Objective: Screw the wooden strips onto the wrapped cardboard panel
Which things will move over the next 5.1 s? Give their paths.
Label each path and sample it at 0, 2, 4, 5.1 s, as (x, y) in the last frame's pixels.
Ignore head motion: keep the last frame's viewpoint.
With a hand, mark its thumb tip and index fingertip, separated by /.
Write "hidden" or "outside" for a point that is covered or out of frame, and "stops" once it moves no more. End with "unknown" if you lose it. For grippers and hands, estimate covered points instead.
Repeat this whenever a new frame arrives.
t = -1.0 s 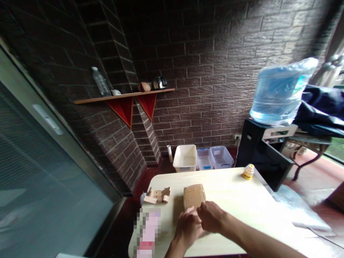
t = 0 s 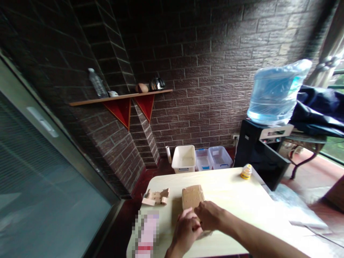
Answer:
right hand: (202, 225)/(200, 219) (202, 225)/(201, 224) stops

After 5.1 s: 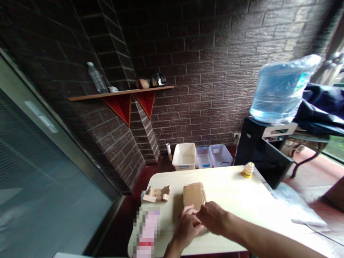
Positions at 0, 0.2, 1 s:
left hand: (203, 227)/(203, 228) (203, 227)/(204, 227) (204, 229)/(203, 220)

